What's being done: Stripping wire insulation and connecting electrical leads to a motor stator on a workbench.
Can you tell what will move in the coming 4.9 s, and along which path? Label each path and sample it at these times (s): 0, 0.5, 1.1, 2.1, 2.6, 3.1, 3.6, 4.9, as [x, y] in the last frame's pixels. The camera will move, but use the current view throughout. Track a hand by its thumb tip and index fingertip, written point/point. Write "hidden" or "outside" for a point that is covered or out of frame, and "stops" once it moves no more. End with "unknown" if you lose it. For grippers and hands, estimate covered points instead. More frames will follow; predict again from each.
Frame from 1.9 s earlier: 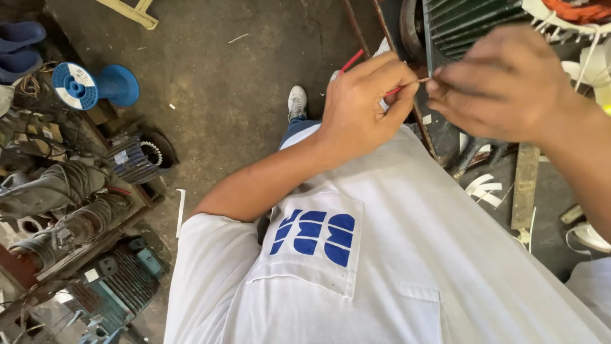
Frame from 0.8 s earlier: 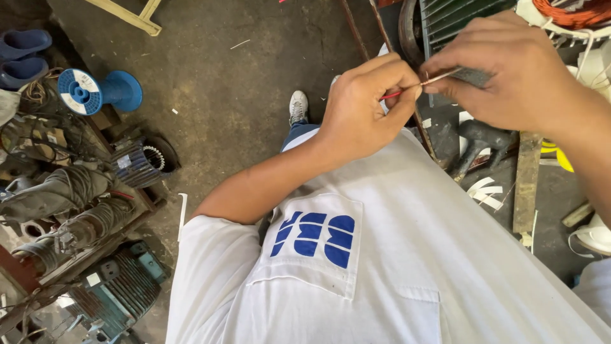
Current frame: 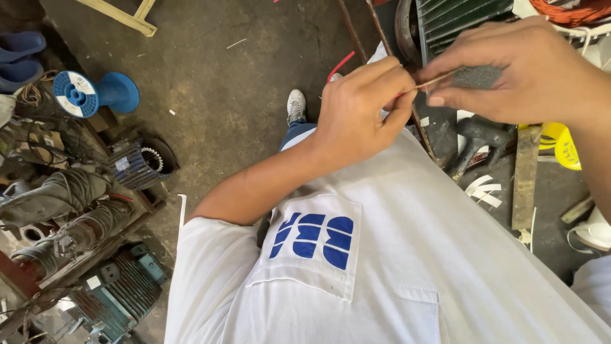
short red lead wire: [341, 65] [382, 100] [329, 62] [383, 132] [394, 121] [403, 112] [431, 102] [398, 73]
metal wire stripper pliers: hidden hidden hidden hidden hidden [449, 233] [406, 241] [525, 100]
left hand: [400, 92]/[397, 105] [419, 96]/[400, 108] [411, 87]/[410, 94] [425, 91]/[419, 100] [419, 54]/[416, 63] [406, 96]/[409, 95] [420, 101]/[416, 104] [391, 62]/[391, 73]
right hand: [426, 102]/[422, 77] [426, 79]/[450, 94] [432, 91]/[436, 81] [446, 80]/[440, 85] [447, 55]/[445, 59] [553, 231]/[557, 237] [381, 232]/[408, 248] [562, 151]/[595, 148]

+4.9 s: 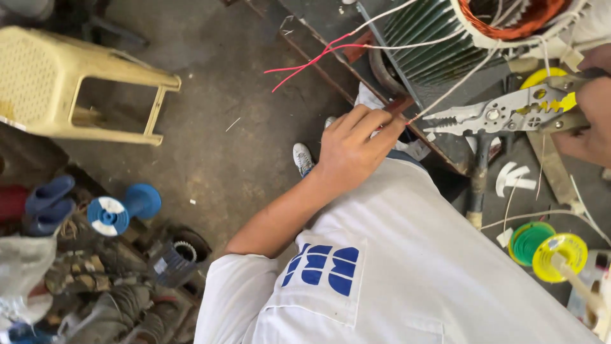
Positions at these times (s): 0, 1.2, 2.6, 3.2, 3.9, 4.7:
short red lead wire: [405, 122] [420, 127] hidden [338, 125] [343, 123] [357, 112]
metal wire stripper pliers: [520, 110] [514, 90] hidden [515, 143] [501, 150] [470, 153]
left hand: [396, 116]/[400, 124] [425, 128]/[421, 117] [430, 126]/[432, 120] [411, 122]/[415, 129] [416, 124]/[420, 130] [418, 116]/[409, 136]
right hand: [569, 123]/[598, 112] [526, 60]/[559, 47] unknown

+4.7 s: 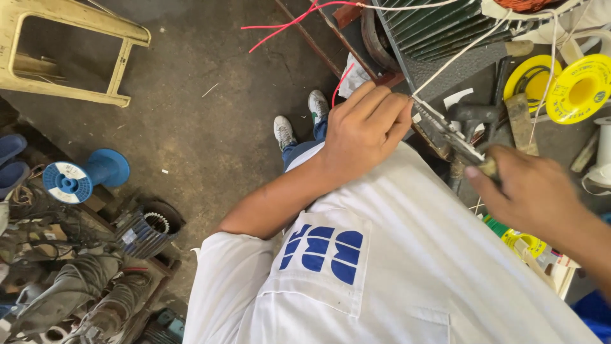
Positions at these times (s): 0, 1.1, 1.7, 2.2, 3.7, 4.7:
short red lead wire: [339, 86] [390, 70] [407, 105] [406, 108] [397, 123] [377, 109]
metal wire stripper pliers: [460, 143] [406, 116] [406, 115] [399, 117] [445, 122] [508, 179]
left hand: [406, 96]/[394, 119] [417, 95]/[423, 105] [415, 92]/[420, 100] [417, 90]/[422, 99] [414, 102]/[412, 109] [268, 97]/[274, 101]
right hand: [472, 171]/[499, 172] [392, 126]/[393, 132] [394, 127]/[395, 132] [383, 133]/[384, 121] [442, 155]/[434, 145] [500, 182]/[505, 183]

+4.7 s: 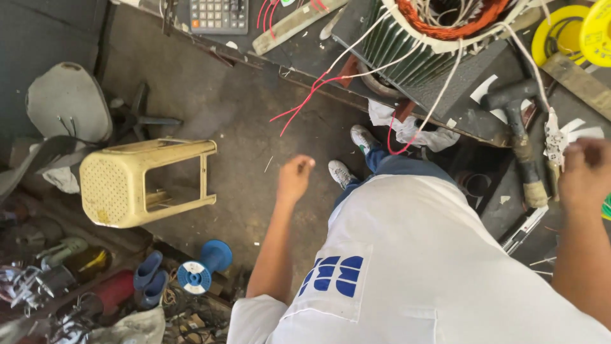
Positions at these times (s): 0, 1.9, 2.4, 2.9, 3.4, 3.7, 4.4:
green finned motor stator with copper windings: [434, 29] [434, 29] [434, 29] [434, 29] [439, 8] [429, 25] [430, 24]
left hand: [308, 165]/[314, 166] [316, 153]/[322, 138] [329, 155]/[337, 142] [340, 149]/[348, 137] [377, 151]/[371, 112] [369, 144]/[362, 107] [324, 122]/[324, 104]
right hand: [574, 147]/[582, 146] outside unknown

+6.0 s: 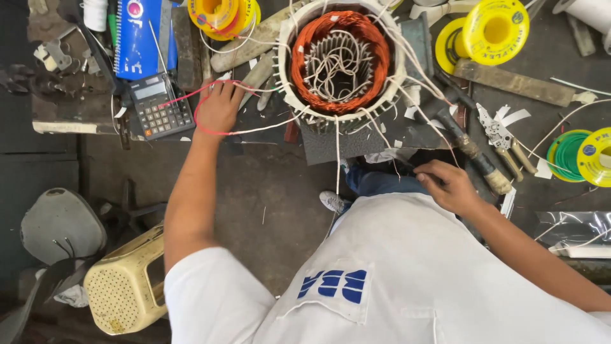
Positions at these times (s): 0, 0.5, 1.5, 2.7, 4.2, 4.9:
short red lead wire: [248, 183] [278, 232] outside [355, 277] [340, 205] [313, 230]
left hand: [239, 96]/[240, 90] [259, 191]/[259, 184] [357, 289]/[362, 278] [354, 291]/[356, 284] [335, 203]/[342, 200] [303, 204]/[313, 205]
right hand: [419, 172]/[413, 171] [416, 176]/[409, 175] [365, 270]/[363, 268] [355, 255]/[357, 253] [385, 204]/[381, 203] [340, 208]/[336, 202]

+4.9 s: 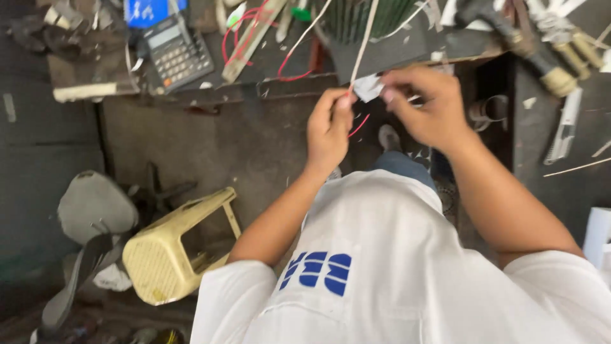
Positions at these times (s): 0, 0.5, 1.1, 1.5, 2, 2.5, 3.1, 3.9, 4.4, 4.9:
short red lead wire: [359, 125] [345, 98] [303, 136] [342, 98] [343, 86] [345, 87] [340, 86] [333, 86] [333, 88] [271, 131]
left hand: [345, 97]/[355, 99] [343, 102]/[347, 100] [348, 118]/[348, 112] [337, 101]/[338, 100] [344, 96]/[341, 95] [347, 92]/[342, 100] [334, 89]/[332, 93] [331, 91]/[335, 97] [332, 93]/[333, 98] [323, 98]/[332, 106]
right hand: [389, 88]/[385, 80] [348, 78]/[349, 74] [333, 64]/[335, 68] [352, 73]/[345, 75] [347, 62]/[349, 71] [346, 68]/[347, 75] [345, 61]/[346, 65] [342, 75]/[337, 72] [339, 81]/[335, 73] [357, 71]/[361, 68]

